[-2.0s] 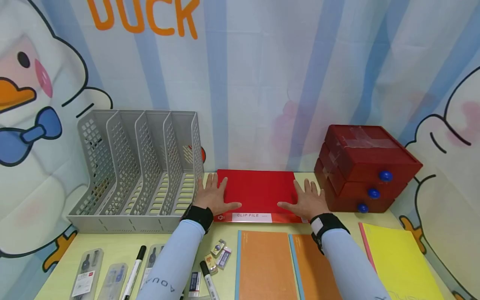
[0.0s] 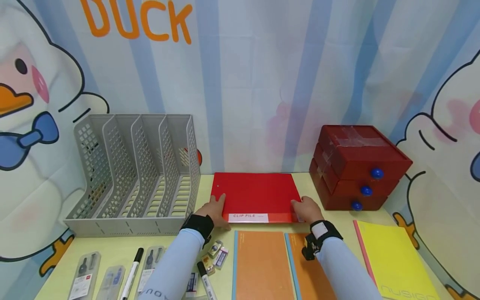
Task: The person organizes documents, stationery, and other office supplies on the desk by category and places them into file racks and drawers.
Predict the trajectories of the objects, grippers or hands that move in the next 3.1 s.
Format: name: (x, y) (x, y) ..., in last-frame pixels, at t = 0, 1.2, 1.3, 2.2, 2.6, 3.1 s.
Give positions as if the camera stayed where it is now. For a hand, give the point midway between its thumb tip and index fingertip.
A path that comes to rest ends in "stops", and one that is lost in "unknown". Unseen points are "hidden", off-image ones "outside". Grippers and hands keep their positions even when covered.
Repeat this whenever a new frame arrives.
red clip file folder: (255, 197) (269, 189) (268, 189) (252, 168) (231, 147) (147, 89)
left hand: (228, 206) (217, 192) (214, 188) (224, 167) (208, 144) (124, 91)
right hand: (294, 198) (306, 193) (306, 193) (292, 191) (293, 194) unknown

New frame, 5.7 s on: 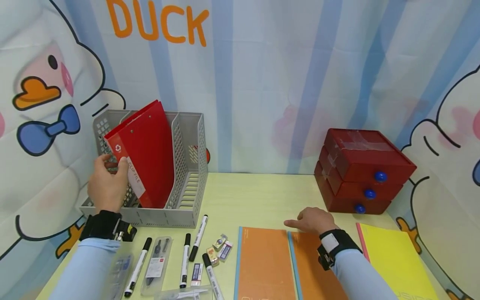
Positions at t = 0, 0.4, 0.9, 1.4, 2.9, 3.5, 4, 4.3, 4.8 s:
orange notebook with blue spine: (265, 265) (265, 265) (265, 265) (265, 265) (265, 265) (266, 254) (266, 243) (262, 224) (235, 183)
left hand: (125, 157) (122, 153) (169, 157) (224, 186) (251, 231) (250, 210) (253, 215) (249, 202) (223, 170)
right hand: (288, 218) (287, 218) (284, 219) (275, 223) (263, 228) (269, 211) (271, 196) (283, 184) (278, 214)

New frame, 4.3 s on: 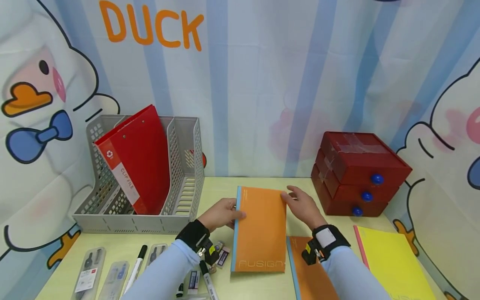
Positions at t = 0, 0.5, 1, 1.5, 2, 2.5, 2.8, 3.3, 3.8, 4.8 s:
orange notebook with blue spine: (260, 229) (232, 188) (190, 154) (160, 148) (172, 158) (175, 160) (177, 163) (177, 164) (176, 169) (176, 169)
left hand: (246, 206) (220, 174) (179, 152) (153, 151) (169, 161) (172, 164) (173, 169) (172, 167) (190, 154) (236, 191)
right hand: (280, 187) (276, 218) (275, 221) (274, 221) (274, 223) (275, 225) (278, 225) (278, 224) (277, 224) (299, 240)

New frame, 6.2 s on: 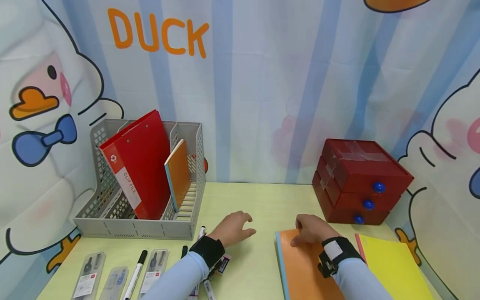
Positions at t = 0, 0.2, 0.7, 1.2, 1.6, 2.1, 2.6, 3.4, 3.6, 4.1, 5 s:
orange notebook with blue spine: (306, 269) (299, 265) (288, 257) (277, 244) (264, 217) (243, 184) (205, 150) (168, 151) (176, 159) (181, 163) (182, 169)
left hand: (252, 221) (259, 229) (265, 229) (260, 215) (248, 191) (227, 169) (191, 145) (162, 149) (170, 154) (177, 168) (175, 175)
right hand: (290, 230) (283, 224) (275, 213) (285, 201) (285, 218) (284, 234) (283, 232) (282, 233) (282, 234) (284, 235) (286, 234)

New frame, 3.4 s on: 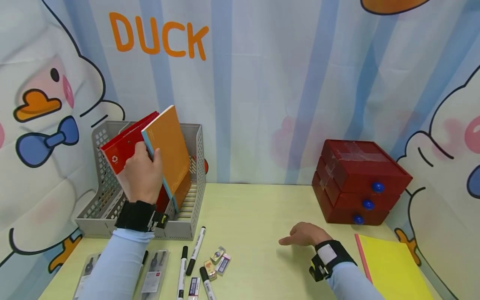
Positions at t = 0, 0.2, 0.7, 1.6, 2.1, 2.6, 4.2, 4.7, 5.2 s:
orange notebook with blue spine: (169, 151) (176, 159) (182, 163) (183, 169) (179, 172) stops
yellow notebook with pink spine: (394, 269) (394, 269) (394, 269) (394, 269) (394, 269) (394, 269) hidden hidden (336, 265)
left hand: (163, 149) (171, 155) (177, 168) (176, 176) (193, 172) (233, 202) (230, 226) stops
right hand: (282, 233) (282, 234) (284, 236) (286, 234) (289, 230) (292, 229) unknown

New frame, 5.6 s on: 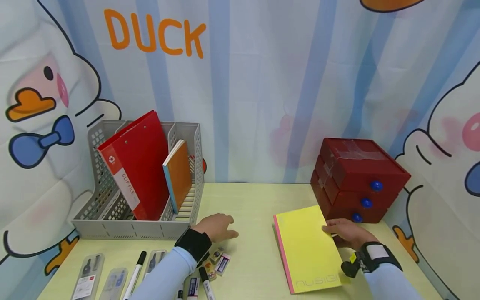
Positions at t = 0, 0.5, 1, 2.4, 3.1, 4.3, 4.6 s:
yellow notebook with pink spine: (307, 248) (278, 235) (268, 233) (203, 143) (157, 117) (182, 172) (182, 173)
left hand: (235, 224) (245, 212) (249, 210) (189, 146) (149, 130) (178, 183) (177, 183)
right hand: (314, 222) (287, 210) (282, 211) (287, 230) unknown

